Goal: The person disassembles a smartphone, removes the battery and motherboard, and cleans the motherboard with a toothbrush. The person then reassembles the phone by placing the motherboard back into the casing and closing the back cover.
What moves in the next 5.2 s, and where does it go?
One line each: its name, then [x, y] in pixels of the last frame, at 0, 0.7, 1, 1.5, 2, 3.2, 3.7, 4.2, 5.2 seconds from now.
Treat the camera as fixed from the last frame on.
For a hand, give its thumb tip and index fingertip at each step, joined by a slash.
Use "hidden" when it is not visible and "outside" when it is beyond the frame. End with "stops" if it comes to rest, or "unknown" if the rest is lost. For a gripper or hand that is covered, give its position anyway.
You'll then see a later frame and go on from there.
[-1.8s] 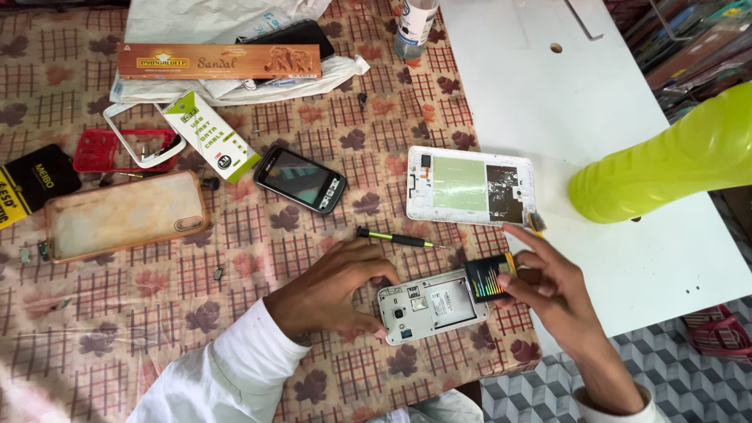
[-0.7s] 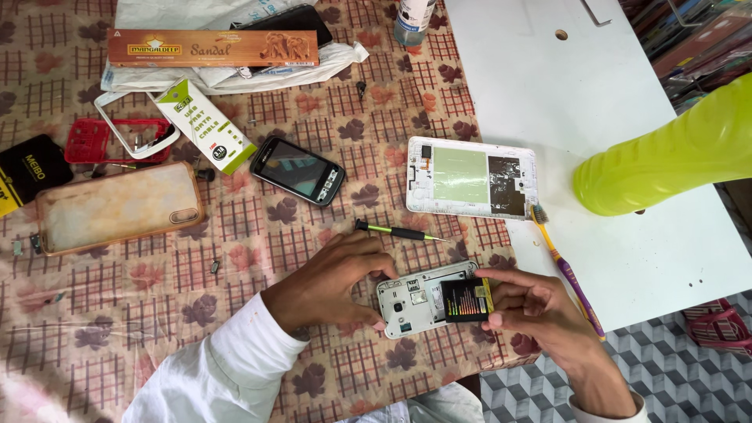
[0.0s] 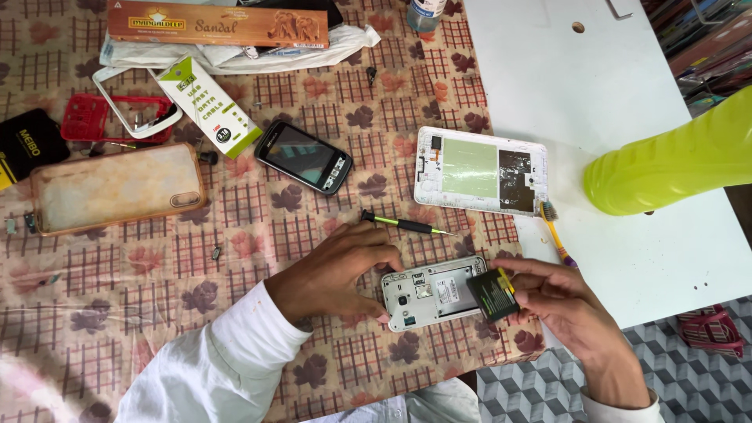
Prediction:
white smartphone with open back: [436, 294] [434, 294] [434, 294] [433, 293] [435, 294] [446, 301] stops
black phone battery: [492, 295] [462, 288] [463, 289] [451, 290] [452, 291] [464, 301] [463, 303] [478, 309] [482, 321]
right hand: [519, 299]/[499, 265] [481, 297]/[484, 260] [480, 299]/[489, 267] [457, 307]/[467, 274] [463, 308]/[465, 271] [480, 318]/[464, 267] [459, 343]/[456, 290] [473, 338]/[460, 276] [504, 324]/[508, 314]

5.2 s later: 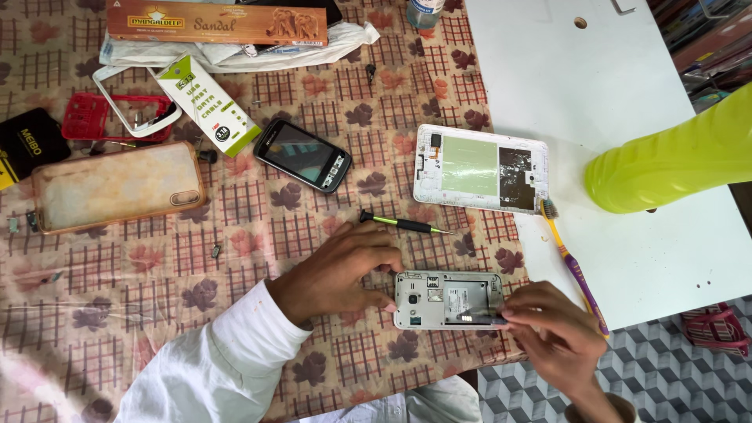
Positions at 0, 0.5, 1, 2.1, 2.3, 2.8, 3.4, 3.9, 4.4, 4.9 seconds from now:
white smartphone with open back: [448, 301] [445, 299] [445, 299] [447, 296] [448, 285] [452, 283] [455, 280] [456, 279] [447, 281] [437, 276]
black phone battery: [482, 318] [465, 300] [464, 301] [462, 297] [460, 287] [460, 283] [464, 281] [465, 283] [454, 287] [444, 283]
left hand: [387, 313]/[393, 275] [386, 313]/[390, 274] [386, 315]/[391, 275] [386, 313]/[391, 271] [388, 339]/[405, 261] [408, 311]/[416, 261] [430, 313]/[451, 254] [422, 298]/[454, 249] [431, 291]/[431, 273] [429, 284]/[418, 276]
right hand: [504, 321]/[508, 311] [464, 334]/[455, 294] [475, 328]/[459, 304] [469, 334]/[474, 300] [469, 322]/[468, 289] [458, 327]/[467, 284] [455, 312]/[459, 269] [467, 301]/[467, 261] [459, 294]/[462, 261] [455, 286]/[461, 269]

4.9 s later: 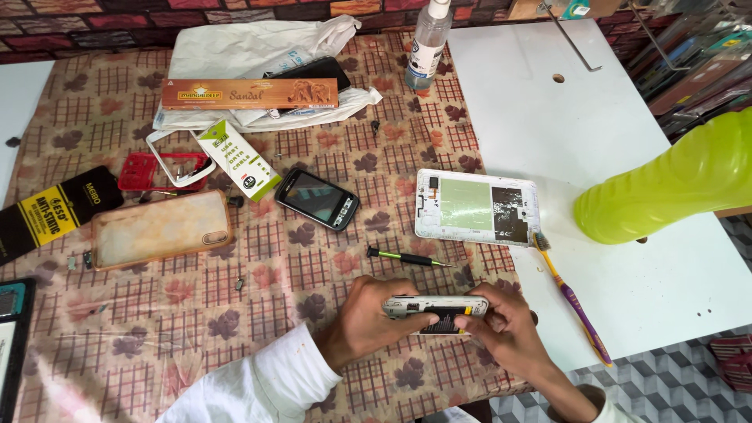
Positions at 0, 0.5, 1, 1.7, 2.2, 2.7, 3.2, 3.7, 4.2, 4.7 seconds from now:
white smartphone with open back: [436, 311] [441, 312] [440, 310] [455, 302] [458, 226] [369, 179] [375, 178] stops
black phone battery: [445, 320] [448, 319] [446, 319] [465, 308] [464, 229] [379, 187] stops
black phone front with screen: [317, 199] [317, 199] [317, 199] [317, 199] [317, 199] [317, 199] [305, 193] [327, 214] [405, 298] [412, 296]
yellow and purple toothbrush: [571, 296] [571, 296] [571, 296] [571, 296] [571, 296] [571, 296] [571, 296] [545, 268] [602, 335] [602, 335]
left hand: [429, 320]/[419, 312] [433, 323]/[418, 313] [430, 318]/[419, 313] [428, 306]/[421, 245] [421, 311]/[414, 316] [417, 317]/[409, 315] [418, 317]/[406, 315] [411, 308]/[402, 309] [404, 310]/[406, 266] [402, 324]/[412, 267]
right hand: [459, 323]/[464, 306] [448, 330]/[456, 313] [458, 315]/[464, 307] [465, 315]/[473, 311] [476, 241]/[469, 213] [388, 215]/[398, 164] [320, 227]/[335, 174] [359, 224]/[343, 204] [424, 314]/[419, 288] [427, 331]/[421, 281]

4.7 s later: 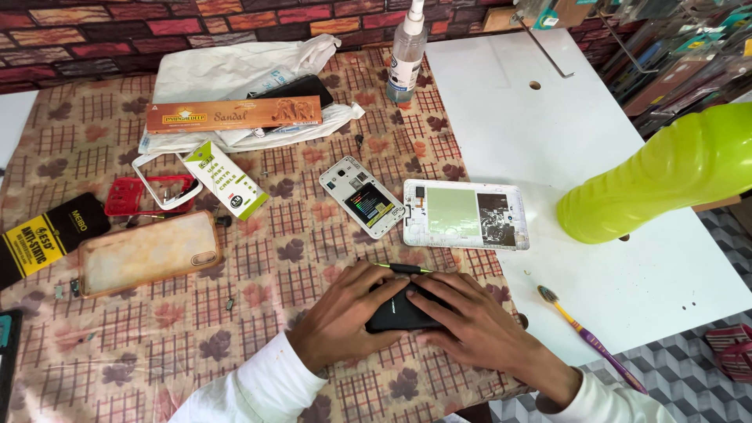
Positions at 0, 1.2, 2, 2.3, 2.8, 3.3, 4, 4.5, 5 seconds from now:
black phone front with screen: [402, 309] [405, 312] [408, 321] [424, 331] [425, 330] [421, 329] [427, 327] stops
black phone back casing: [402, 305] [402, 273] [390, 268] [385, 272] [385, 275] [385, 275] [390, 276] [392, 275] [385, 278]
blue phone motherboard: hidden [405, 308] [407, 318] [424, 328] [427, 328] [423, 327] [463, 299] [471, 284] [471, 285]
left hand: [395, 338]/[404, 281] [377, 275]/[376, 248] [351, 261]/[353, 245] [346, 267]/[353, 249] [405, 349]/[406, 310] [403, 361]/[405, 300] [394, 316]/[398, 292] [392, 306]/[394, 275] [379, 290]/[382, 257]
right hand: [422, 344]/[413, 294] [444, 298]/[452, 268] [431, 352]/[422, 301] [453, 362]/[440, 312] [448, 359]/[443, 308] [446, 357]/[442, 295] [480, 307]/[482, 291] [486, 296]/[491, 278] [472, 304]/[475, 290]

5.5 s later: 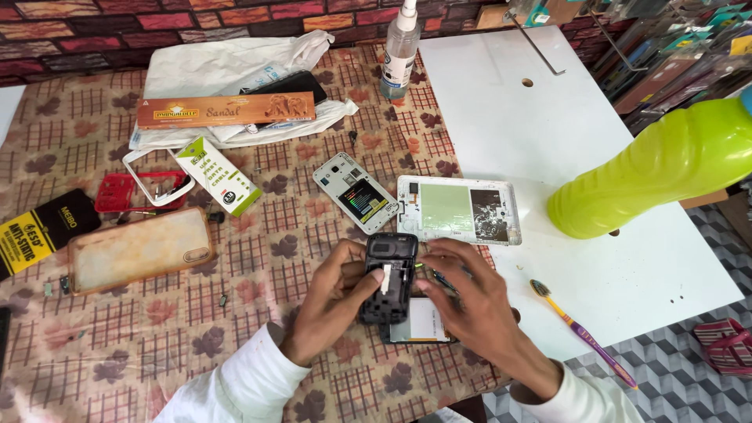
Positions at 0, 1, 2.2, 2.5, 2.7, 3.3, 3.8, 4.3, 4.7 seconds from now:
black phone back casing: [388, 278] [367, 283] [372, 290] [378, 300] [380, 303] [362, 290] [365, 292] stops
left hand: [379, 275]/[372, 267] [365, 274]/[357, 219] [348, 251]/[384, 232] [353, 254]/[403, 244] [353, 257]/[405, 248] [327, 246]/[371, 234] [329, 251]/[370, 239] stops
right hand: [418, 286]/[423, 261] [372, 314]/[374, 287] [406, 290]/[405, 267] [414, 274]/[412, 256] [415, 274]/[413, 252] [390, 343]/[391, 327] [382, 345]/[382, 330] [375, 349]/[376, 328] [370, 346]/[373, 325]

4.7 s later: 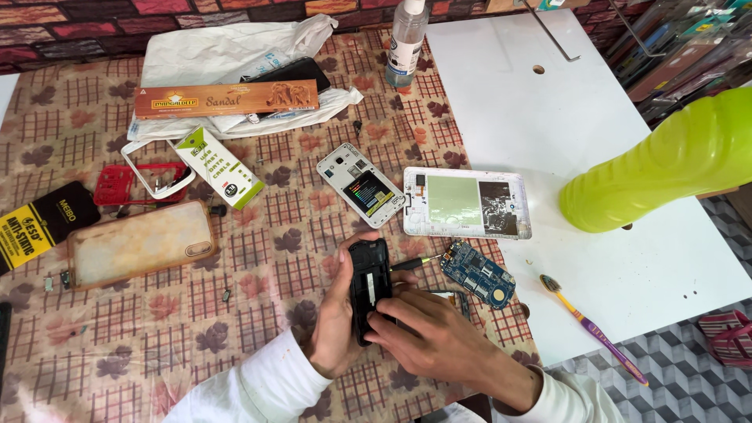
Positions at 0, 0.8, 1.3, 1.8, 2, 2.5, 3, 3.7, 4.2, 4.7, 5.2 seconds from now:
black phone back casing: [371, 290] [371, 291] [378, 297] [382, 304] [382, 305] [389, 306] [378, 299] [332, 275] [334, 275] [334, 280] [338, 287]
green and black screwdriver: [411, 263] [411, 263] [411, 263] [411, 263] [411, 263] [411, 263] [411, 263] [411, 263] [389, 292] [461, 293] [426, 307]
left hand: [335, 250]/[375, 236] [334, 253]/[373, 238] [342, 257]/[385, 246] [359, 262]/[408, 250] [359, 264]/[408, 246] [375, 269]/[408, 251] [349, 251]/[382, 238] [317, 231]/[341, 216] [303, 232]/[341, 213] [291, 240]/[334, 222] [301, 262]/[340, 236]
right hand: [373, 345]/[376, 323] [375, 344]/[369, 329] [398, 293]/[397, 277] [384, 304]/[385, 286] [386, 300]/[387, 288] [389, 305]/[391, 289] [396, 307]/[383, 288] [451, 292]/[435, 268] [407, 304]/[384, 281] [454, 295]/[460, 281] [421, 310]/[428, 299]

